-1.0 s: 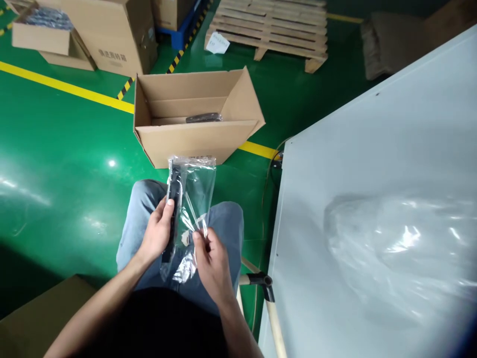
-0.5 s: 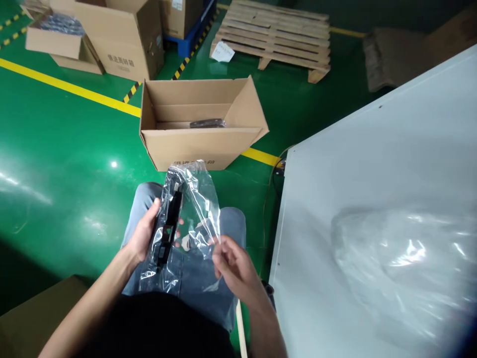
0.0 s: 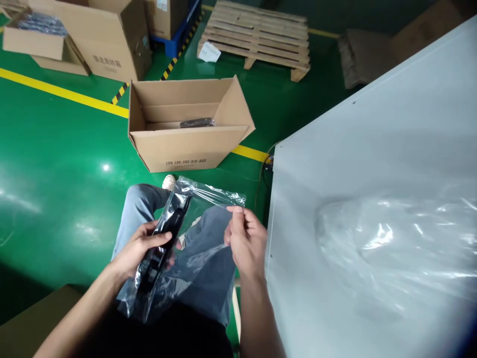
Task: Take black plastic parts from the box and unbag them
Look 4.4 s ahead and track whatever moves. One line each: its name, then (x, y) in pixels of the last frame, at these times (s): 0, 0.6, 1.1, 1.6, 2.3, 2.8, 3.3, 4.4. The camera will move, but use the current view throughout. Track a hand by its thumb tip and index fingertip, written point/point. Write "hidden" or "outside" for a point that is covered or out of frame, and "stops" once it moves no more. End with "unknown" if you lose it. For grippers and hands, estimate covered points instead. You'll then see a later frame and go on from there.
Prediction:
long black plastic part: (162, 245) (172, 232) (183, 218) (169, 196) (161, 190) (152, 183) (144, 185) (165, 207)
clear plastic bag: (186, 245) (200, 235) (190, 236) (188, 198) (172, 190) (162, 187) (159, 191) (188, 205)
left hand: (176, 233)/(174, 232) (175, 234)/(175, 220) (176, 234)/(183, 209) (176, 203)/(166, 188) (170, 184)/(153, 188) (157, 181)/(139, 184) (154, 184)/(136, 190) (164, 199)/(158, 190)
right hand: (235, 204)/(224, 209) (270, 205)/(252, 203) (214, 201)/(198, 206) (244, 174)/(241, 158) (173, 236)/(164, 226) (176, 220)/(183, 223) (179, 224)/(188, 223) (225, 214)/(218, 202)

